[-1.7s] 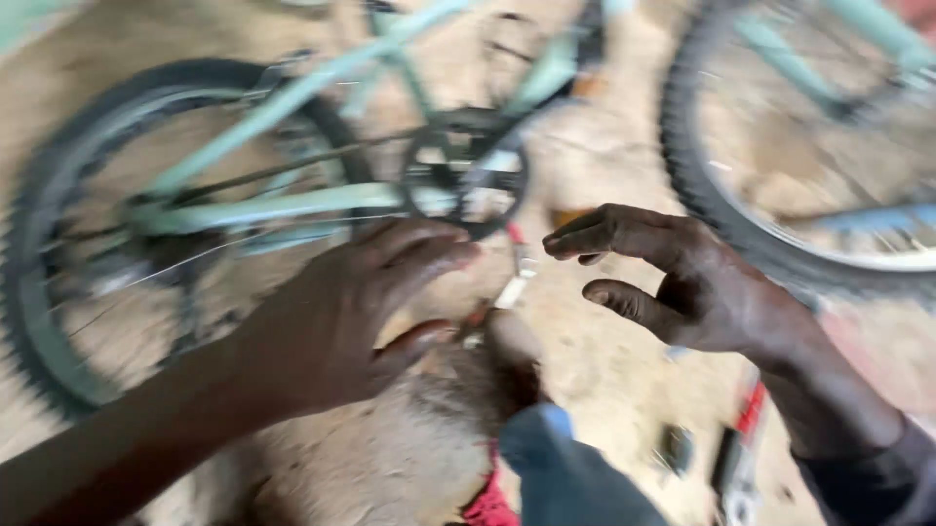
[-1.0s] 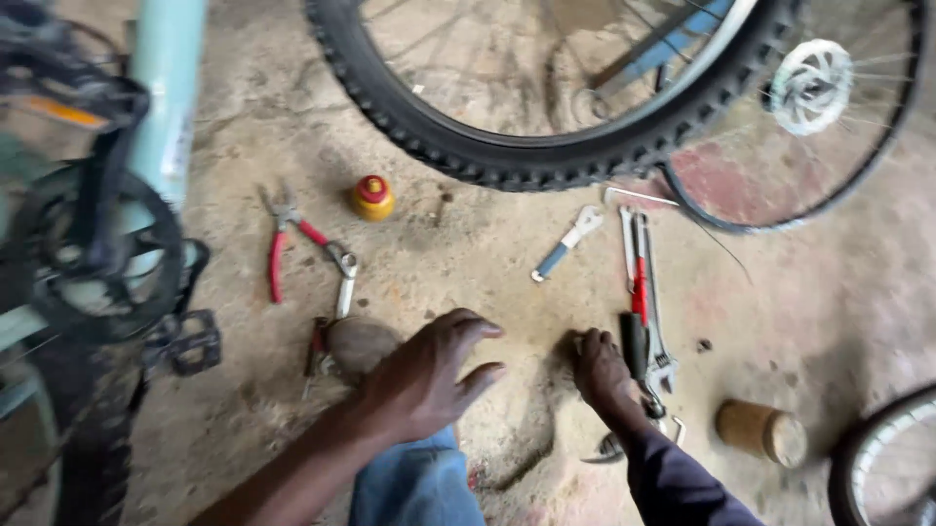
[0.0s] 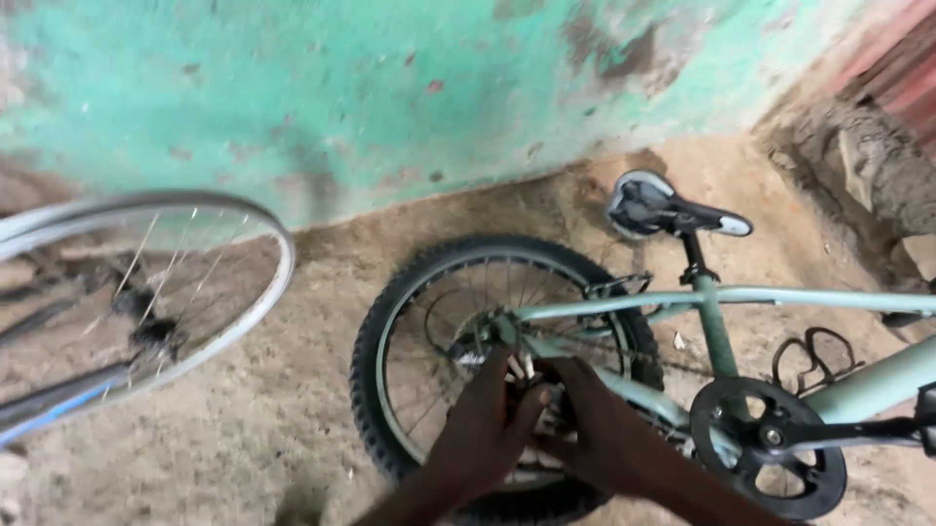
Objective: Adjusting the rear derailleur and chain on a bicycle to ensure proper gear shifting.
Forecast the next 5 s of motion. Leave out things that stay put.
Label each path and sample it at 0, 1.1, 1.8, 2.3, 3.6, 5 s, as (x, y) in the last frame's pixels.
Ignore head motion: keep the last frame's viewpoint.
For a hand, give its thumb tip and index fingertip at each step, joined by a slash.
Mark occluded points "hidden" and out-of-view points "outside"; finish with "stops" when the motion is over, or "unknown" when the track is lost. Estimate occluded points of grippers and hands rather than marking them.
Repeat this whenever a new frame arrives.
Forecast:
folding hex key multi-tool: (529, 389) (587, 384) (603, 383) (651, 372) (649, 316) (636, 329)
thin steel gear cable: hidden (461, 341) (541, 359) (547, 360) (512, 328) (512, 288)
left hand: (540, 396)/(528, 368) (418, 337)/(413, 320) (525, 361)/(513, 378) (524, 406)/(535, 370) (470, 339)/(478, 336) (479, 246)/(492, 253)
right hand: (536, 441)/(536, 358) (555, 393)/(561, 367) (569, 390)/(565, 366) (601, 370)/(616, 401) (594, 306)/(600, 312) (584, 335)/(589, 311)

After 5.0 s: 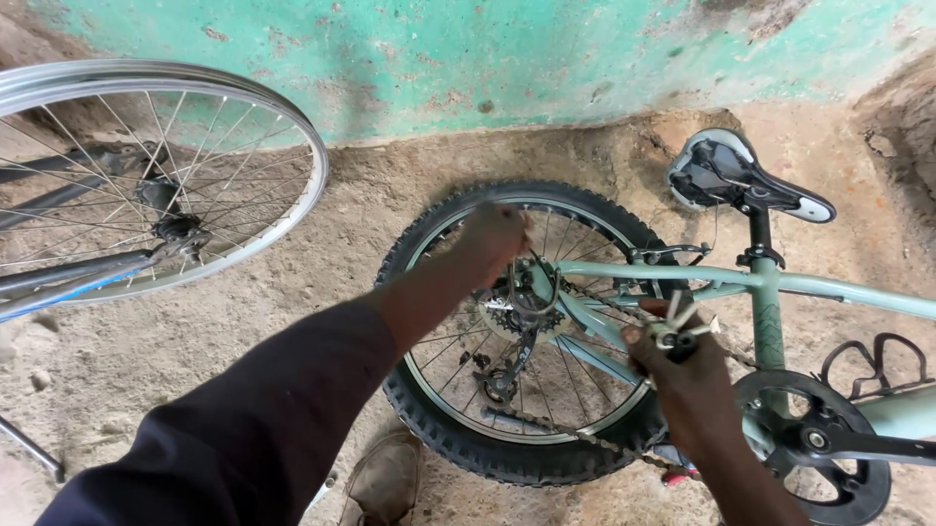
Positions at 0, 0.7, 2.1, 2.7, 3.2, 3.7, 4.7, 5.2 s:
folding hex key multi-tool: (674, 336) (602, 233) (542, 211) (539, 213) (536, 211) (541, 208) (540, 222) (552, 225)
thin steel gear cable: (548, 270) hidden (594, 198) (596, 194) (598, 193) (597, 201) (598, 204) (612, 206)
left hand: (519, 219)/(531, 229) (575, 208)/(596, 215) (558, 196)/(575, 202) (554, 199)/(573, 207) (550, 198)/(572, 206) (558, 193)/(578, 208) (552, 199)/(574, 212) (570, 202)/(586, 214)
right hand: (629, 337)/(635, 311) (611, 238)/(600, 210) (610, 392)/(625, 372) (627, 393)/(626, 367) (626, 399)/(622, 373) (623, 410)/(626, 387) (610, 376)/(620, 370) (607, 381)/(614, 373)

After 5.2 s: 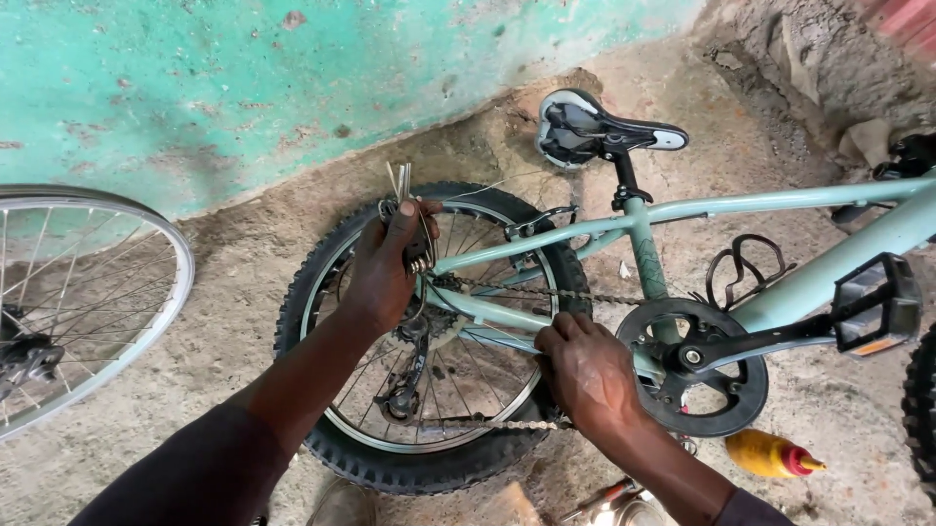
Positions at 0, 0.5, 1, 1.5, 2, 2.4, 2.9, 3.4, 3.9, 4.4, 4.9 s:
folding hex key multi-tool: (405, 234) (404, 241) (414, 252) (306, 317) (356, 344) (356, 347) (357, 354) (360, 363) stops
thin steel gear cable: (461, 194) (452, 203) (460, 241) (420, 311) (444, 294) (438, 295) (442, 293) (508, 348) (503, 333) (497, 334) (507, 332)
left hand: (406, 207)/(439, 211) (397, 215)/(436, 218) (406, 218)/(446, 220) (302, 294)/(326, 277) (354, 325)/(378, 315) (355, 326)/(378, 317) (330, 326)/(375, 321) (341, 335)/(372, 313) (347, 336)/(376, 312) stops
right hand: (536, 356)/(544, 345) (530, 340)/(541, 326) (466, 242)/(492, 269) (460, 226)/(452, 267) (475, 225)/(472, 258) (466, 222)/(463, 260) (496, 225)/(484, 260) (551, 268)/(556, 254) (568, 314)/(560, 323) (569, 330)/(563, 362) (566, 348)/(574, 371)

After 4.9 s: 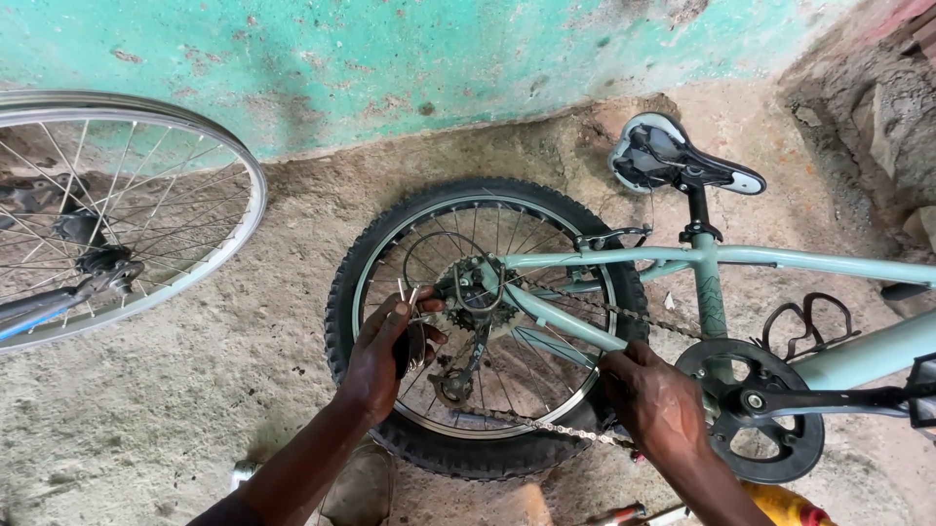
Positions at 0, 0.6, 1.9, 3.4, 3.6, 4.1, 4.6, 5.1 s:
folding hex key multi-tool: (411, 335) (409, 336) (429, 372) (457, 380) (452, 395) (439, 384) (455, 358) (433, 353)
thin steel gear cable: (556, 338) (554, 338) (561, 369) stops
left hand: (404, 306)/(430, 287) (402, 305)/(429, 287) (421, 336)/(437, 288) (469, 380)/(464, 372) (462, 366)/(456, 365) (428, 335)/(433, 319) (427, 354)/(457, 335) (439, 355)/(441, 327)
right hand: (609, 367)/(609, 391) (612, 369)/(615, 373) (461, 324)/(451, 305) (480, 369)/(477, 353) (470, 365)/(464, 371) (424, 423)/(435, 396) (457, 394)/(456, 371) (454, 404)/(452, 375)

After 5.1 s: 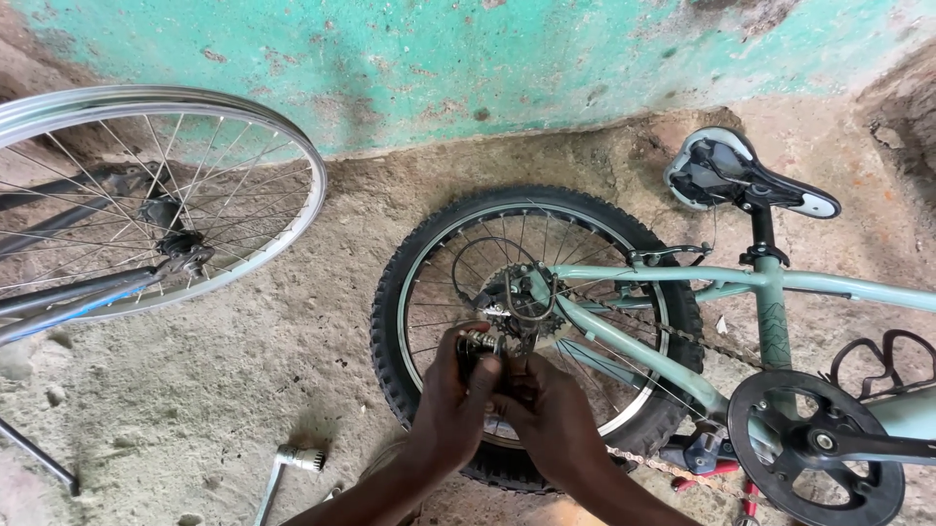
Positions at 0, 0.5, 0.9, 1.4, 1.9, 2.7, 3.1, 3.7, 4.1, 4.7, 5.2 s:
folding hex key multi-tool: (481, 355) (462, 351) (486, 375) (473, 310) (482, 314) (487, 310) (482, 313) (472, 318) (465, 322) (455, 301) (459, 318)
thin steel gear cable: (632, 367) (530, 372) (507, 377) (482, 382) (533, 372) (538, 374) (543, 371) (630, 364) stops
left hand: (492, 356)/(491, 331) (458, 307)/(471, 321) (486, 326)/(501, 340) (481, 316)/(483, 324) (488, 316)/(494, 315) (489, 310)/(489, 323) (469, 289)/(459, 298) (498, 323)/(472, 299) (468, 342)/(468, 331) (446, 318)/(460, 296) (469, 336)/(470, 297)
right hand: (496, 407)/(495, 379) (533, 392)/(528, 371) (504, 426)/(525, 365) (527, 391)/(530, 384) (558, 390)/(553, 383) (554, 394)/(552, 392) (548, 397)/(547, 397) (522, 322)/(461, 303) (485, 309)/(448, 304) (487, 315)/(463, 307) (498, 308)/(485, 299)

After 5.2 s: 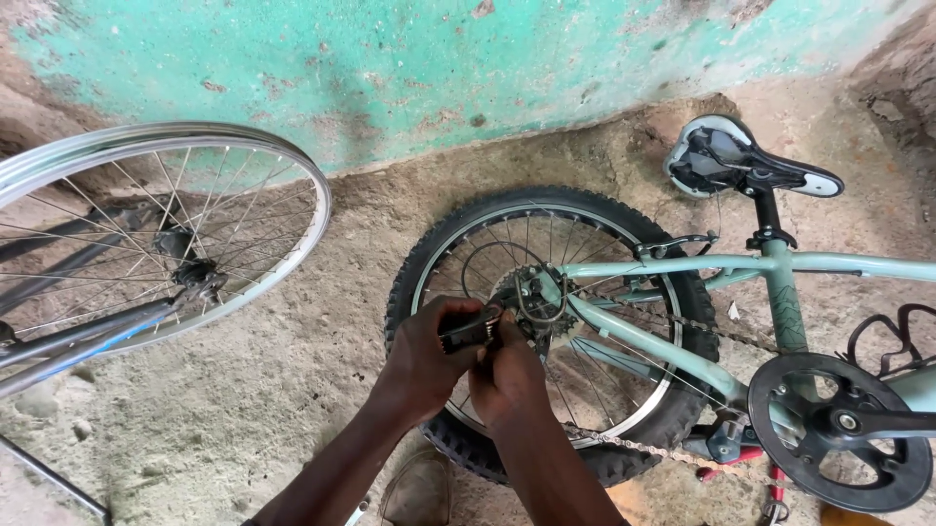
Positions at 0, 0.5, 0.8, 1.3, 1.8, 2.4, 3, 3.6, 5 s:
thin steel gear cable: (651, 365) (651, 365) (651, 365) (651, 365) (651, 365) (651, 365) (632, 355) stops
left hand: (481, 349)/(478, 309) (467, 357)/(494, 310) (482, 354)/(437, 267) (481, 344)/(476, 291) (455, 349)/(486, 313) (479, 335)/(493, 344) (501, 351)/(489, 350) (498, 345)/(488, 333) (465, 334)/(489, 303)
right hand: (507, 316)/(494, 308) (512, 309)/(466, 309) (510, 318)/(488, 323) (497, 331)/(479, 318) (495, 313)/(471, 316) (508, 322)/(486, 317) (585, 329)/(572, 316) (571, 331)/(562, 323) (554, 322)/(553, 312)

